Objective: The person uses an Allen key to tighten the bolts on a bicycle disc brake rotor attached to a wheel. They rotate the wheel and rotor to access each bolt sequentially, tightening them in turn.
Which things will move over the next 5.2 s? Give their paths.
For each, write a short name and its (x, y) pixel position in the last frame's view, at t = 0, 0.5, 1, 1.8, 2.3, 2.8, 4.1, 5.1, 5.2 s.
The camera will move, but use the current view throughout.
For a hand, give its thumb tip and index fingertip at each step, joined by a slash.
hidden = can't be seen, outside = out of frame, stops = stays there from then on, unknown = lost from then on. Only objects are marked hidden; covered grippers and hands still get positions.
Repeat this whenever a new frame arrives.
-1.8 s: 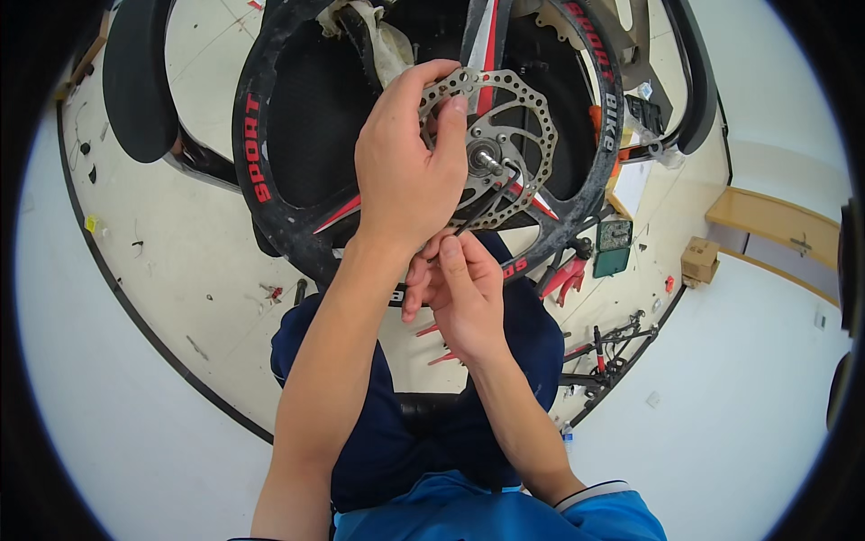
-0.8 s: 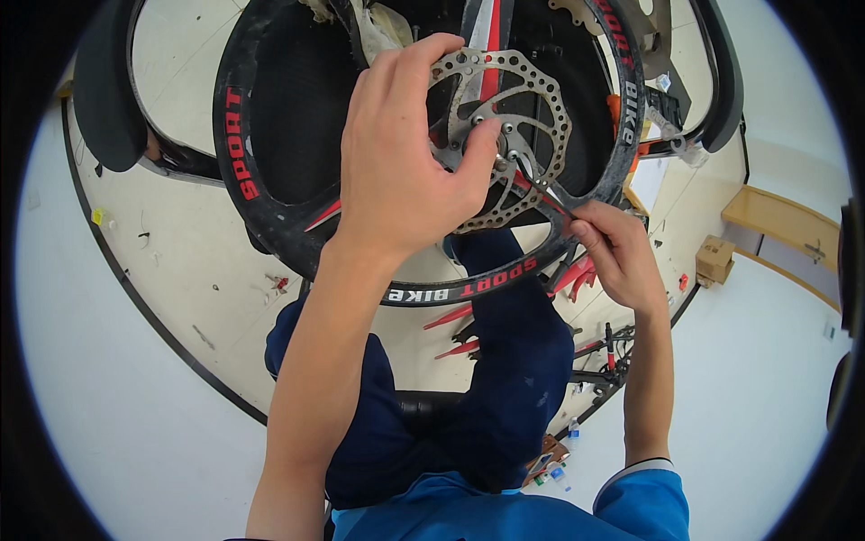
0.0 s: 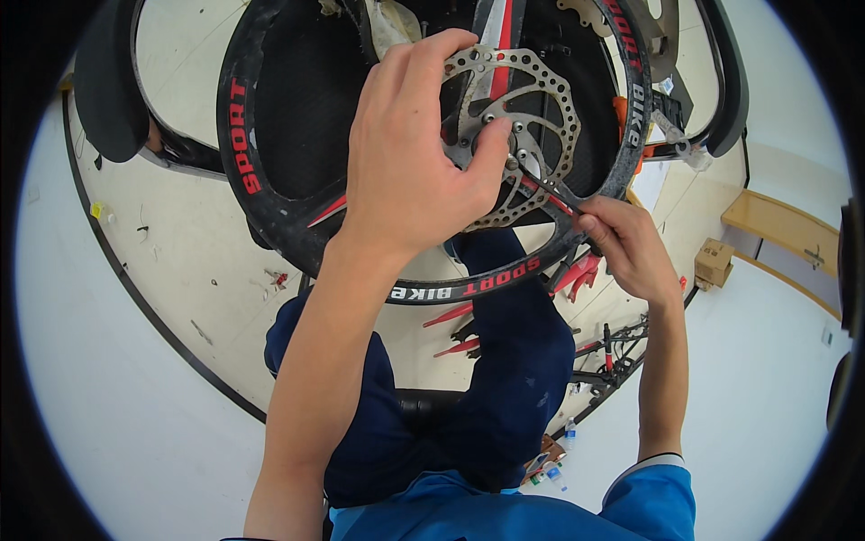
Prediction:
black L-shaped Allen key: (551, 191) (559, 184) (561, 182) (539, 200) (538, 198) (538, 198) (544, 194) (571, 109) (563, 104)
left hand: (492, 122)/(475, 43) (489, 122)/(474, 46) (497, 121)/(478, 45) (501, 124)/(473, 53) (503, 122)/(472, 51) (479, 85)/(467, 55) (474, 66)/(453, 54) (469, 77)/(452, 64) (462, 78)/(445, 66)
right hand: (580, 218)/(582, 221) (589, 211)/(590, 215) (593, 201)/(600, 205) (537, 232)/(545, 242) (530, 237)/(531, 254) (550, 221)/(536, 251) (537, 219)/(563, 247) (604, 95)/(620, 93) (591, 86)/(605, 85)

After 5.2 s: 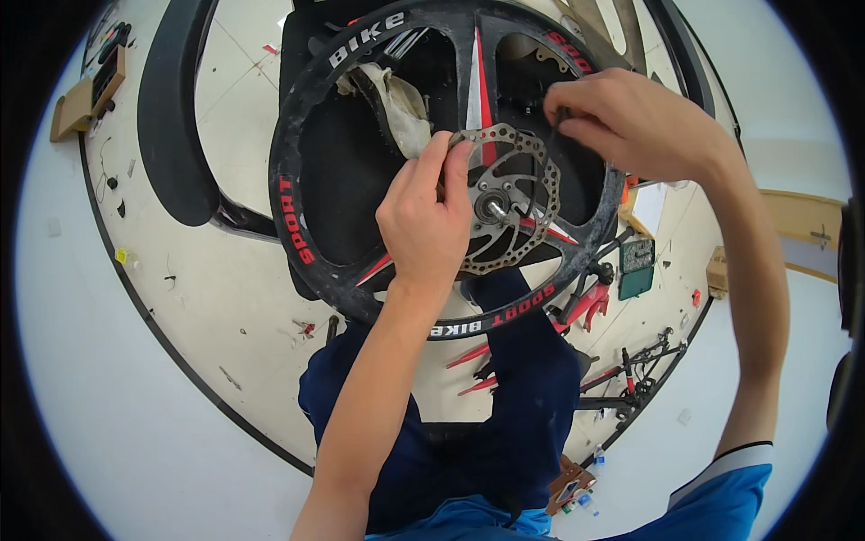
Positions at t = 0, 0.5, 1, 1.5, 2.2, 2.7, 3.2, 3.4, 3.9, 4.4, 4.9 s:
black L-shaped Allen key: (546, 158) (465, 195) (471, 203) (478, 196) (496, 201) (568, 158) (564, 151) (560, 152) (560, 155) (550, 176) (540, 151)
left hand: (460, 149)/(445, 138) (463, 158)/(452, 135) (463, 148)/(451, 141) (449, 186)/(445, 147) (444, 183)/(446, 165) (488, 178)/(507, 163) (480, 196)/(504, 183) (479, 196)/(505, 187) (501, 202)/(512, 187) stops
right hand: (567, 139)/(580, 134) (485, 207)/(490, 194) (517, 212)/(520, 219) (522, 225)/(525, 219) (524, 213)/(521, 215) (534, 195)/(532, 200) (531, 189)/(525, 194) (529, 192)/(523, 195) (538, 195)/(538, 198) (562, 184)/(575, 148) (588, 68)/(584, 73)

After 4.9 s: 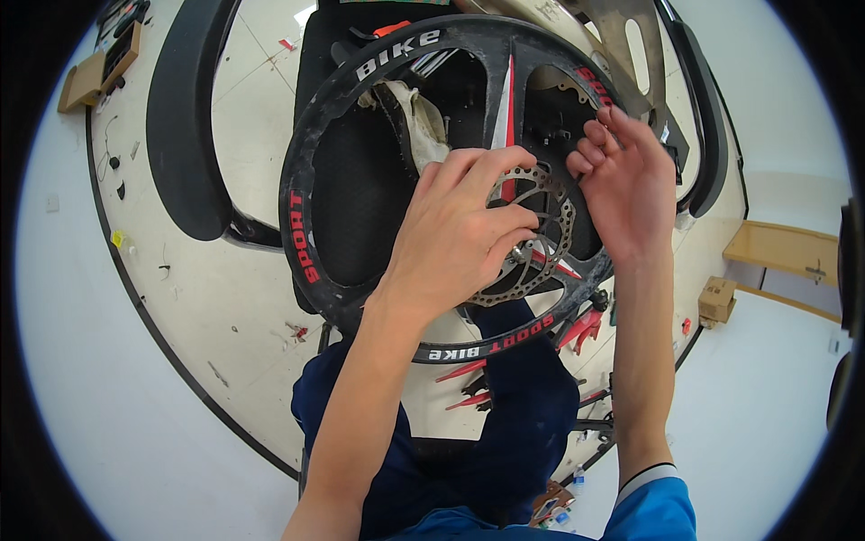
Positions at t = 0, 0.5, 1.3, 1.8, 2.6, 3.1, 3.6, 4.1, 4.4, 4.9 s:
black L-shaped Allen key: (557, 189) (562, 206) (569, 231) (567, 230) (563, 234) (560, 222) (563, 213) (571, 197) (574, 227) (547, 195)
left hand: (518, 237)/(525, 223) (507, 232)/(514, 214) (508, 230)/(519, 217) (514, 235)/(527, 220) (516, 231)/(524, 218) (510, 226)/(519, 213) (513, 219)/(524, 207) (520, 226)/(528, 214) (498, 224)/(516, 202) (494, 225)/(505, 212)
right hand: (614, 110)/(608, 114) (417, 89)/(462, 137) (633, 160)/(641, 199) (633, 170)/(635, 201) (626, 189)/(625, 210) (613, 155)/(624, 187) (608, 130)/(616, 154) (601, 50)/(639, 108) (632, 103)/(652, 159) (599, 82)/(625, 140)

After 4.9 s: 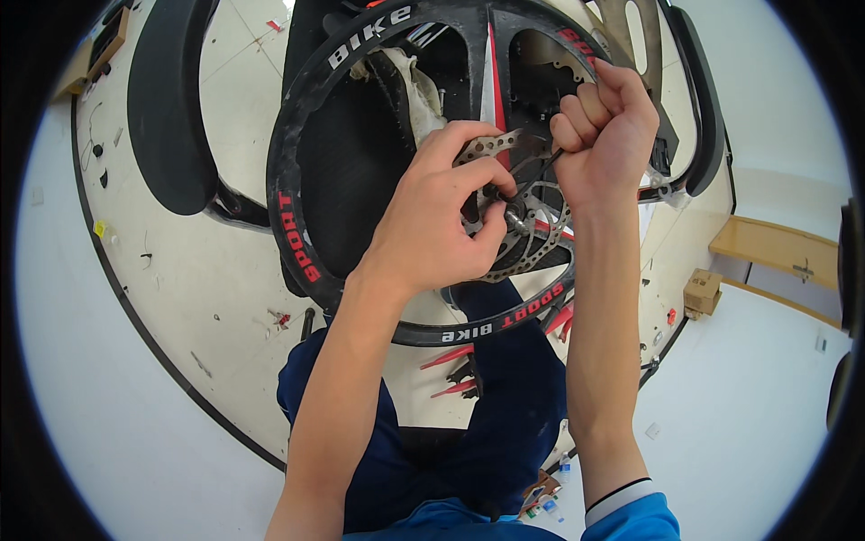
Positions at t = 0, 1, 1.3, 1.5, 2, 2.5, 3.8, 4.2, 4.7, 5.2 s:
black L-shaped Allen key: (542, 173) (546, 206) (550, 198) (550, 188) (554, 216) (555, 184) (574, 168) (531, 192) (525, 179) (557, 249)
left hand: (487, 203)/(498, 191) (500, 205)/(506, 185) (497, 200)/(502, 187) (499, 204)/(499, 193) (497, 202)/(500, 193) (496, 206)/(496, 197) (469, 197)/(485, 174) (527, 156)/(554, 114) (549, 210)/(561, 173) (538, 258)/(562, 253)
right hand: (598, 61)/(623, 121) (621, 144)/(622, 173) (617, 141)/(620, 183) (615, 115)/(623, 157) (627, 208)/(618, 213) (604, 164)/(599, 149) (639, 182)/(620, 169) (579, 202)/(561, 190) (566, 222)/(574, 202) (527, 212)/(546, 196)

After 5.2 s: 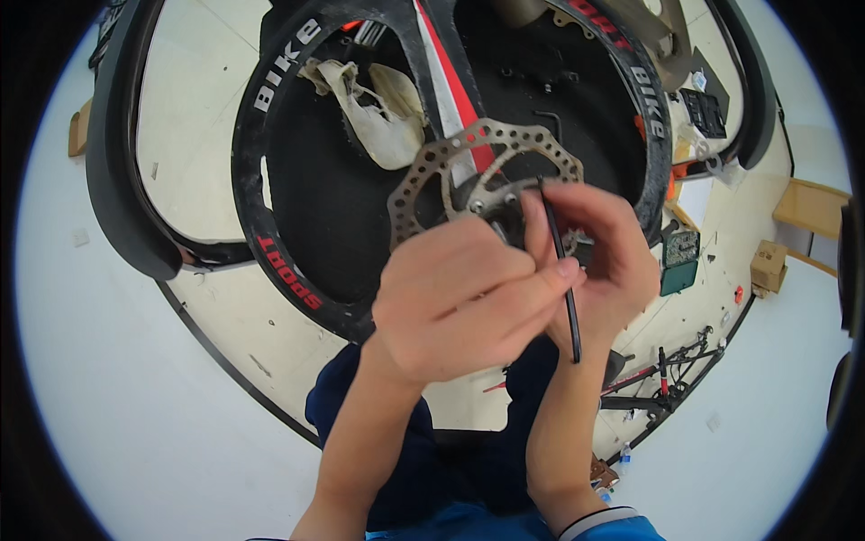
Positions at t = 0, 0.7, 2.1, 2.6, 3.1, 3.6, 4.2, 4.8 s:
black L-shaped Allen key: (562, 265) (557, 270) (572, 278) (584, 265) (588, 289) (567, 286) (578, 280) (581, 291)
left hand: (540, 276)/(559, 276) (533, 273)/(558, 266) (527, 275)/(566, 253) (551, 281)/(557, 262) (568, 313)/(576, 298) (553, 309)/(574, 282) (561, 297)/(582, 274) (545, 307)/(586, 305)
right hand: (528, 217)/(546, 197) (516, 241)/(532, 218) (529, 256)/(534, 221) (537, 246)/(553, 219) (541, 265)/(560, 245) (555, 266)/(551, 235) (540, 261)/(554, 235) (527, 257)/(556, 239)

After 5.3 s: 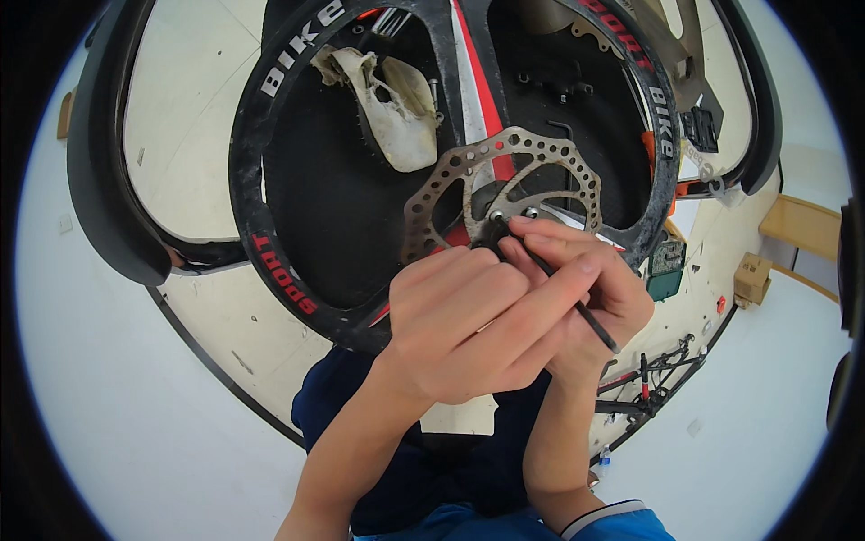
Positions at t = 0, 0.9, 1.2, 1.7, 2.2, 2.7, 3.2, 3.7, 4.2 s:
black L-shaped Allen key: (557, 280) (572, 293) (566, 297) (554, 299) (552, 300) (561, 299) (547, 298) (543, 305) hidden
left hand: (535, 289)/(571, 273) (543, 294)/(567, 278) (535, 282)/(558, 288) (544, 280)/(550, 293) (532, 287)/(557, 273) (532, 301)/(561, 283) (514, 283)/(546, 263) (516, 302)/(544, 274) (558, 317)/(552, 257)
right hand: (509, 256)/(532, 234) (513, 259)/(528, 226) (511, 254)/(521, 219) (514, 261)/(527, 228) (515, 256)/(522, 226) (500, 257)/(521, 219) (502, 257)/(514, 217) (504, 254)/(509, 218) (549, 257)/(565, 235)

